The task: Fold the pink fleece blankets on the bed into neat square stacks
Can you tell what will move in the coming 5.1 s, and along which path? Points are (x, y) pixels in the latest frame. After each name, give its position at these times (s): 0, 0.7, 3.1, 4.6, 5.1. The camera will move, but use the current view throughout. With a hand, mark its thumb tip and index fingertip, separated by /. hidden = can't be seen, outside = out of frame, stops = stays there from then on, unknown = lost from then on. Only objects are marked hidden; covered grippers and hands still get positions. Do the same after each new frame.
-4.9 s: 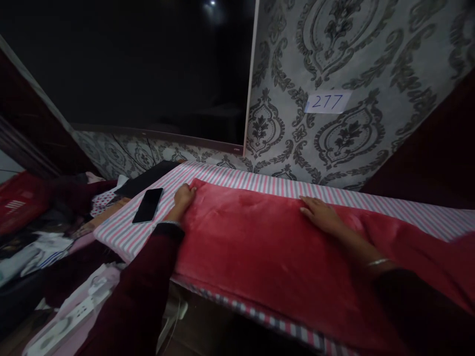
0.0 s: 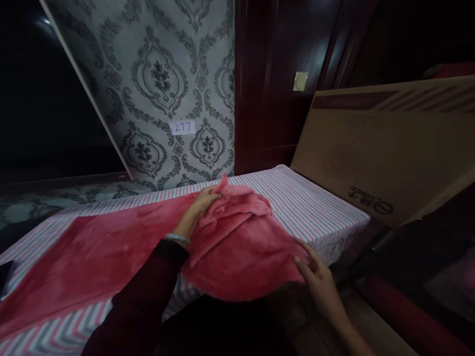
coral-pink fleece blanket: (174, 237) (157, 244) (196, 222) (201, 219) (208, 214)
left hand: (224, 197)/(224, 192) (235, 220)/(239, 216) (228, 248)/(231, 246) (208, 257)/(223, 247) (210, 264)/(223, 247)
right hand: (292, 256)/(290, 244) (256, 217)/(254, 216) unknown

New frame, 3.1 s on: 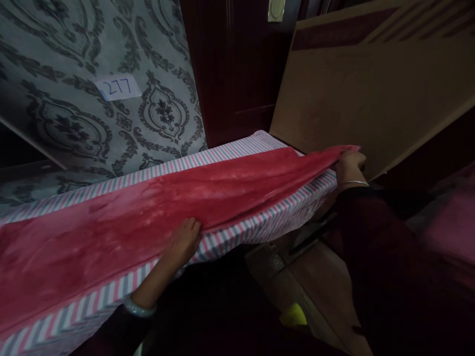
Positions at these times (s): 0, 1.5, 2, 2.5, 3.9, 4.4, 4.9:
coral-pink fleece blanket: (156, 213) (165, 207) (172, 200) (190, 200) (201, 194) (194, 193) (183, 204)
left hand: (198, 232)/(201, 230) (178, 244)/(195, 231) (180, 251)/(194, 231) (169, 181)/(172, 180) (181, 167)/(180, 173) (185, 164)/(181, 171) (158, 178)/(155, 181)

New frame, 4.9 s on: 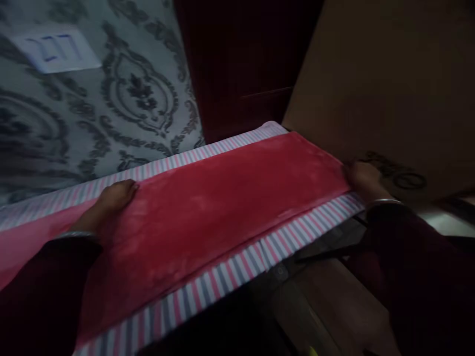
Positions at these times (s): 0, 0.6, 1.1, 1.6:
coral-pink fleece blanket: (167, 225) (185, 218) (154, 233) (161, 231)
left hand: (134, 187)/(132, 190) (111, 200)/(113, 197) (181, 284)/(185, 266) (179, 275)/(186, 274)
right hand: (340, 165)/(346, 171) (283, 179)/(283, 170) (244, 246)/(234, 230) (246, 238)/(239, 235)

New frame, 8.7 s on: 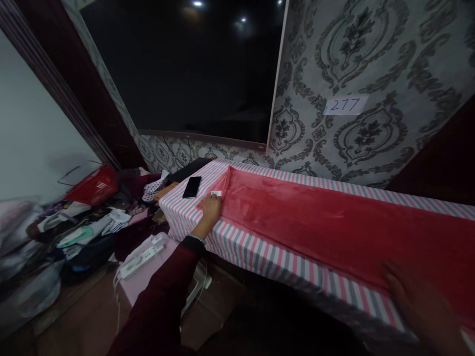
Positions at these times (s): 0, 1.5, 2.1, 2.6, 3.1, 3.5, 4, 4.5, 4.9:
coral-pink fleece blanket: (349, 225) (353, 225) (355, 227) (369, 234) (337, 218) (322, 211) (321, 206) (326, 204) (321, 202)
left hand: (218, 202)/(220, 202) (211, 188)/(208, 189) (210, 192)/(207, 193) (227, 195)/(226, 187) (268, 212)/(271, 205) (313, 246)/(320, 245) (317, 247)/(319, 239) (309, 238)/(309, 237) (305, 237)/(314, 234)
right hand: (385, 278)/(378, 266) (386, 274)/(379, 266) (388, 275)/(382, 264) (384, 268)/(375, 256) (404, 275)/(390, 261) (436, 299)/(424, 279) outside/(465, 282) outside outside

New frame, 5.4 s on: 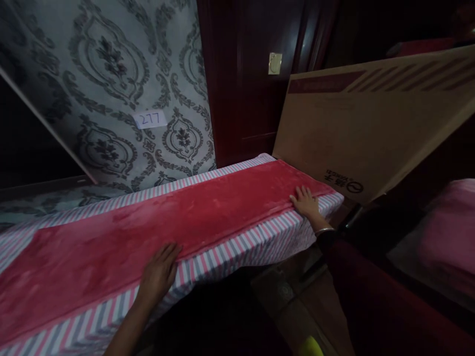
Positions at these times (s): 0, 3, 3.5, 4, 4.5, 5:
coral-pink fleece blanket: (174, 220) (215, 213) stops
left hand: (172, 260)/(181, 248) outside unknown

